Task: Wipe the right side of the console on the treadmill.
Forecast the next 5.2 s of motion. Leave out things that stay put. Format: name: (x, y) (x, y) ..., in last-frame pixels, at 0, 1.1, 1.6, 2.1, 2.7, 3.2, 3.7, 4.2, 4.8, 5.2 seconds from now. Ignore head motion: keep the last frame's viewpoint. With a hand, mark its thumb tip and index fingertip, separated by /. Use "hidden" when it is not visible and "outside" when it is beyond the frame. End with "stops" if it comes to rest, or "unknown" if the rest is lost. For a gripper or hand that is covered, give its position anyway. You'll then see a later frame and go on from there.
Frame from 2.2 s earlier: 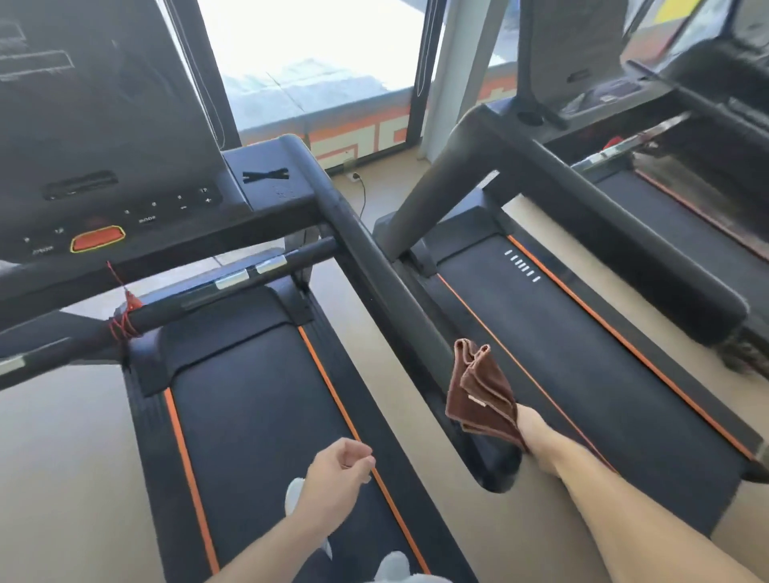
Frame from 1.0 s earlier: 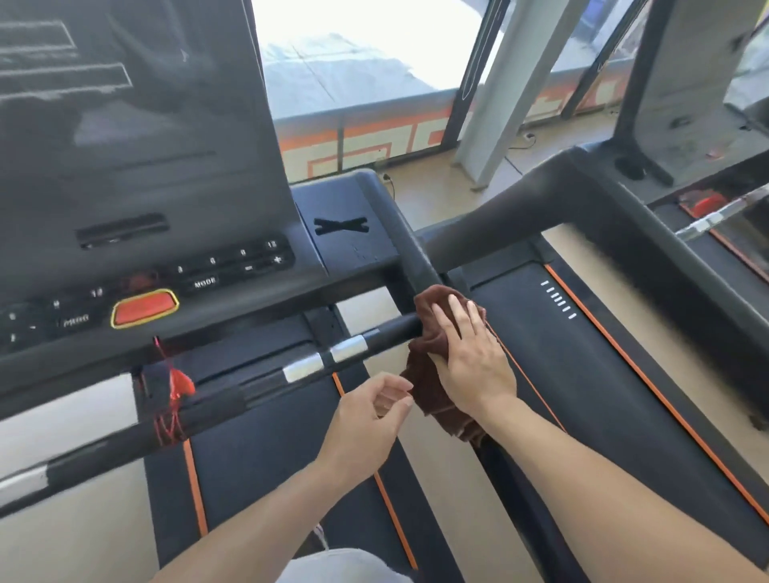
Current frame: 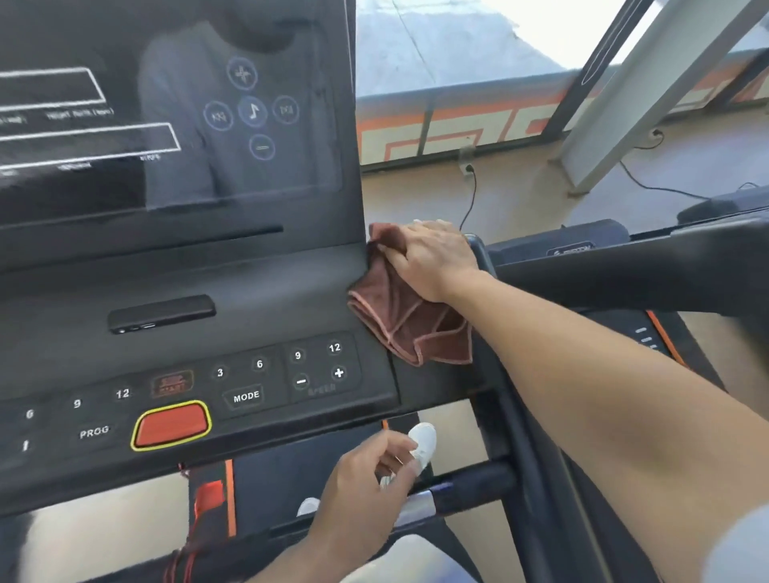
brown towel: (406, 307) (404, 360) (394, 330) (458, 294) (592, 338) (440, 288) (433, 221) (484, 340) (442, 246) (418, 275)
left hand: (413, 460)/(418, 458) (390, 461)/(398, 461) (394, 453)/(398, 455) (398, 466)/(404, 470) (398, 467)/(403, 473) (403, 458)/(403, 467) (411, 445)/(399, 460) (414, 450)/(403, 464) (407, 447)/(399, 460) (403, 445)/(397, 456)
right hand: (382, 243)/(387, 238) (396, 395)/(397, 334) (381, 274)/(374, 237) (499, 251)/(502, 260) (578, 314)/(593, 306) (398, 315)/(406, 276) (424, 212)/(442, 212) (481, 371)/(489, 334) (444, 256)/(458, 230) (400, 314)/(387, 281)

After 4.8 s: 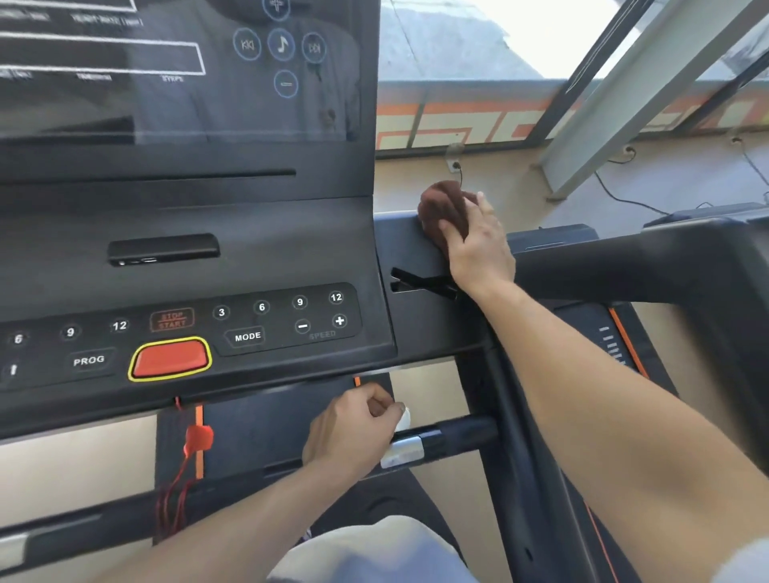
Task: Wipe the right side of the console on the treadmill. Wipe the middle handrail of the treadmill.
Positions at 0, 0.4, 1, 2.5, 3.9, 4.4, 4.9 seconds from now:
brown towel: (442, 214) (419, 236) (468, 207) (470, 477) (414, 464) (213, 488) (380, 461)
left hand: (400, 397)/(391, 410) (396, 396)/(390, 406) (397, 396)/(388, 411) (419, 528)/(409, 502) (195, 565)/(181, 501) outside/(170, 507) (167, 582)/(168, 507)
right hand: (444, 222)/(457, 200) (400, 272)/(389, 242) (464, 220)/(481, 214) (525, 442)/(536, 411) (383, 496)/(411, 425) (189, 548)/(179, 475) (384, 465)/(361, 442)

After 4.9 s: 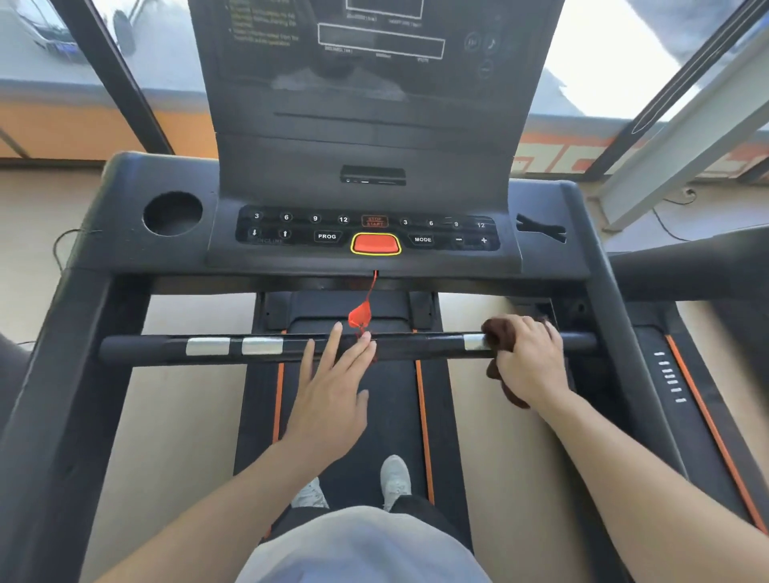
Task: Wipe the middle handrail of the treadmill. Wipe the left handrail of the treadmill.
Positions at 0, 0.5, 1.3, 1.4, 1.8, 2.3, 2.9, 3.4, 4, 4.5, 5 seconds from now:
brown towel: (502, 349) (401, 330) (398, 334) (400, 334) (502, 337) (507, 334) (421, 365) (464, 406) (333, 430) (245, 354) (147, 367)
left hand: (364, 388)/(371, 336) (368, 383)/(360, 321) (368, 389)/(342, 331) (367, 391)/(339, 333) (396, 383)/(375, 324) (370, 407)/(333, 354) (368, 397)/(341, 368) (440, 392)/(421, 370) (291, 445)/(286, 455) (253, 462)/(237, 453) (168, 524)/(159, 524)
right hand: (504, 353)/(488, 334) (415, 367)/(396, 322) (382, 371)/(389, 320) (383, 371)/(386, 316) (519, 359)/(506, 313) (494, 366)/(494, 318) (446, 349)/(408, 315) (468, 343)/(447, 317) (343, 398)/(330, 387) (250, 383)/(254, 312) (89, 338)/(131, 341)

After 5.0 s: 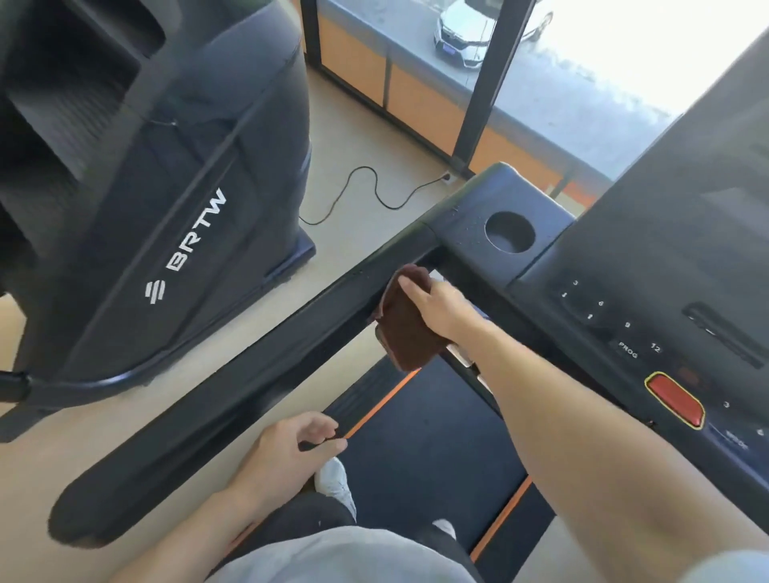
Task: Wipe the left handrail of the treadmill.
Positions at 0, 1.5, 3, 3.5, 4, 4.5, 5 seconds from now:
brown towel: (406, 322) (425, 468) (59, 529) (186, 450) (342, 312) (78, 504) (294, 349)
left hand: (344, 444)/(336, 436) (383, 465)/(415, 466) outside (89, 461)/(80, 449) (109, 446)/(102, 436) outside (225, 344)/(223, 337)
right hand: (401, 277)/(409, 295) (468, 513)/(421, 466) (79, 561)/(56, 544) (171, 434)/(207, 383) (332, 271)/(350, 276) (122, 540)/(59, 534) (284, 330)/(295, 309)

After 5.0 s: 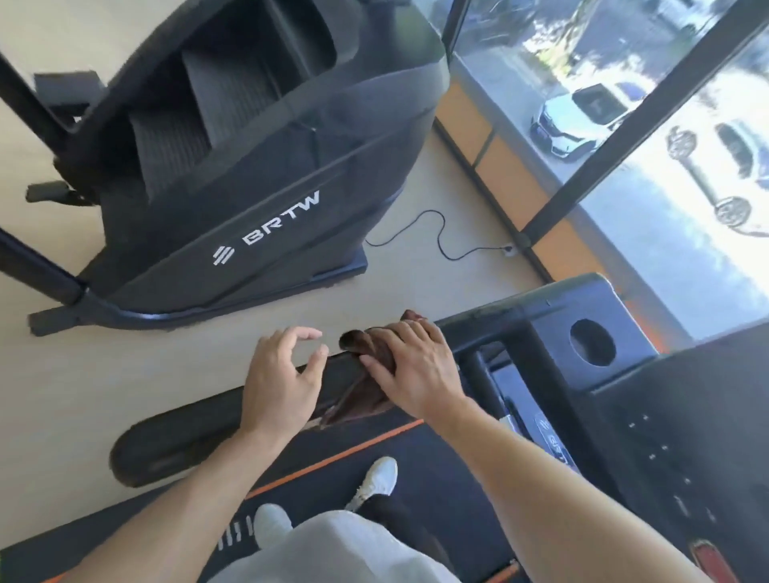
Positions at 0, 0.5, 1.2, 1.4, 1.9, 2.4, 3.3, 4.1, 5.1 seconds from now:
brown towel: (367, 373) (525, 310) (531, 305) (584, 293) (672, 241) (563, 297) (564, 310) (627, 301) (574, 327)
left hand: (320, 349)/(320, 341) (389, 318)/(384, 317) (468, 286)/(443, 285) (459, 288)/(440, 286) (477, 293)/(463, 296) (472, 296)/(465, 303) (480, 301)/(473, 310) (478, 300)/(471, 312) (473, 303)/(466, 312)
right hand: (367, 353)/(377, 336) (545, 268)/(548, 279) (554, 259)/(550, 275) (620, 261)/(618, 284) (637, 248)/(666, 250) (554, 290)/(581, 278) (546, 329)/(558, 303) (625, 305)/(636, 313) (566, 344)/(573, 345)

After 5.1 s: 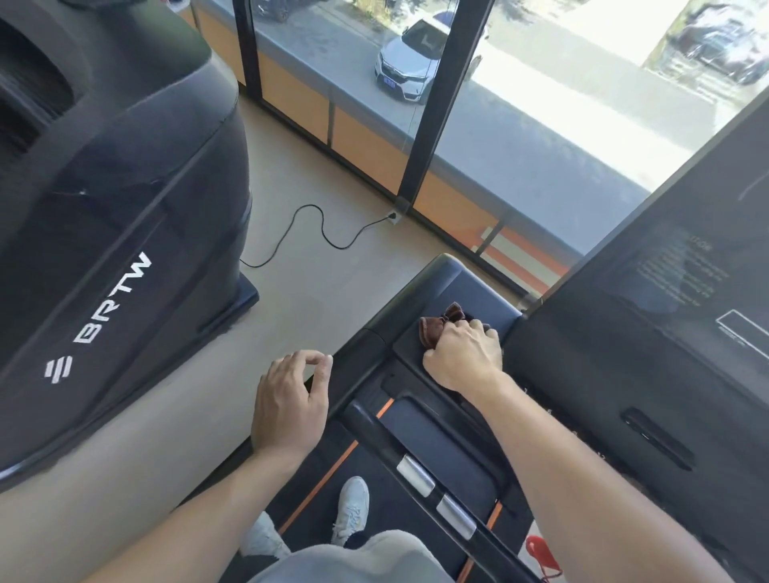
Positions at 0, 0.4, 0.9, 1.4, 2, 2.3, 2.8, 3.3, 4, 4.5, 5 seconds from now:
brown towel: (440, 327) (458, 311) (458, 281) (473, 277) (270, 405) (393, 311) (360, 406) (399, 448) (435, 349) (457, 326) (472, 296)
left hand: (323, 361)/(324, 368) (323, 362)/(324, 366) (317, 361)/(319, 365) (283, 351)/(290, 351) (210, 387)/(219, 385) (279, 380)/(286, 379) (329, 376)/(335, 379) (380, 445)/(389, 435) (357, 511)/(362, 499) (349, 500)/(355, 491) (308, 481)/(317, 472)
right hand: (436, 351)/(447, 343) (451, 296)/(452, 286) (445, 279)/(463, 263) (478, 241)/(481, 255) (252, 415)/(273, 403) (369, 301)/(374, 293) (336, 444)/(365, 394) (385, 477)/(402, 431) (419, 394)/(423, 343) (468, 354)/(465, 329) (487, 323)/(486, 280)

